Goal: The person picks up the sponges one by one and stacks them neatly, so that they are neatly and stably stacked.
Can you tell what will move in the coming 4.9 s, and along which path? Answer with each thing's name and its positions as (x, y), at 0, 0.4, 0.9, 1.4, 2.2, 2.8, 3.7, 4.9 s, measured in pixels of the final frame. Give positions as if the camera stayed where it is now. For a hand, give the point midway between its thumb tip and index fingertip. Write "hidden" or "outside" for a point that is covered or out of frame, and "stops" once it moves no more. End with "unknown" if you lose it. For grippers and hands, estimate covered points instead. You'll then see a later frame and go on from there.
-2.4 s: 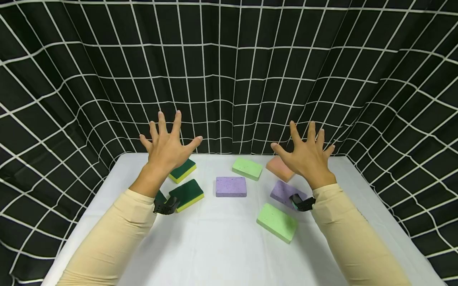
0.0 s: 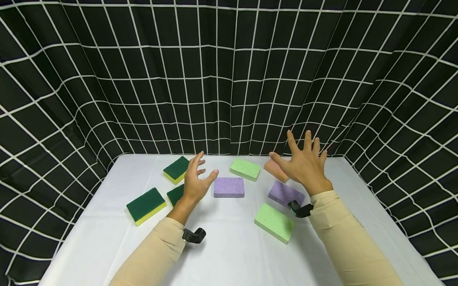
left hand: (214, 161) (219, 166) (224, 173) (228, 179) (225, 185) stops

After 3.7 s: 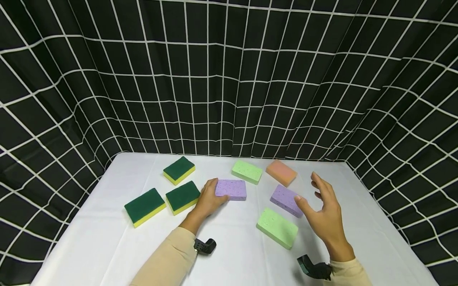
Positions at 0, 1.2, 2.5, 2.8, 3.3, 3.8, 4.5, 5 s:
light green sponge: (278, 228) (277, 228) (284, 215) (282, 205) (276, 189) (266, 180) (252, 174) (245, 173)
right hand: (309, 186) (288, 223) (297, 219) (296, 209) (292, 192) (279, 183) (266, 175) (259, 174)

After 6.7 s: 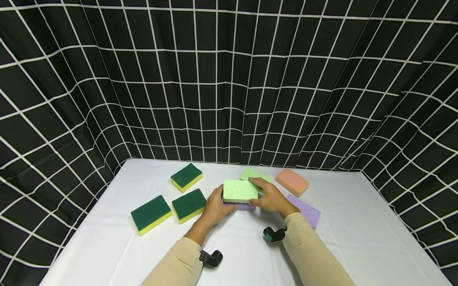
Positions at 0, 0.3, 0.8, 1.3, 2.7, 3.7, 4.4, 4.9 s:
right hand: (253, 190) (253, 192) (252, 192) (252, 193) (255, 190) (282, 178) (307, 186) (317, 194)

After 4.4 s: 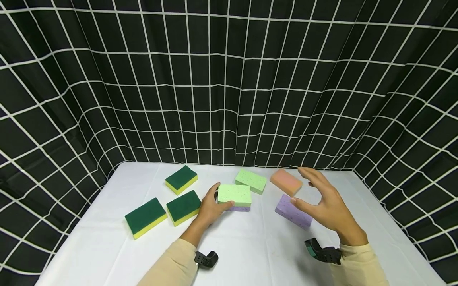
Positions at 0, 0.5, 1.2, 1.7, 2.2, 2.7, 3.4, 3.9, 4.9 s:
purple sponge: (293, 211) (293, 211) (293, 211) (293, 211) (295, 211) (297, 209) (299, 199) (297, 190) (272, 171)
right hand: (299, 184) (310, 192) (310, 202) (308, 210) (309, 216) (310, 213) (313, 203) (313, 194) (291, 175)

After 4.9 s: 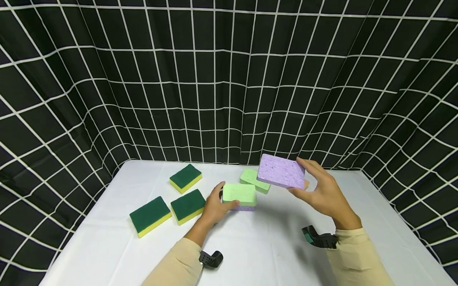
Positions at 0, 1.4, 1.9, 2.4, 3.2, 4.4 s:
purple sponge: (281, 172) (251, 174) (247, 177) (244, 180) (241, 188) (241, 189)
right hand: (298, 175) (266, 175) (261, 178) (258, 181) (255, 187) (254, 189)

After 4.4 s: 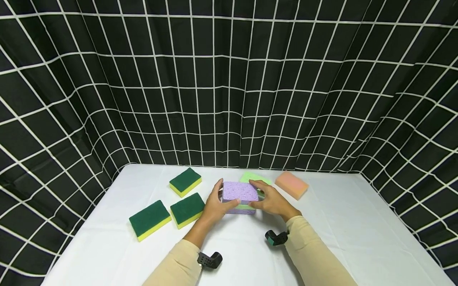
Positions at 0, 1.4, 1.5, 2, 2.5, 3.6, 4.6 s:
light green sponge: (255, 179) (255, 179) (255, 179) (255, 179) (255, 181) (266, 178) (283, 178)
right hand: (254, 192) (274, 174) (273, 175) (270, 183) (271, 186) (284, 180) (295, 176)

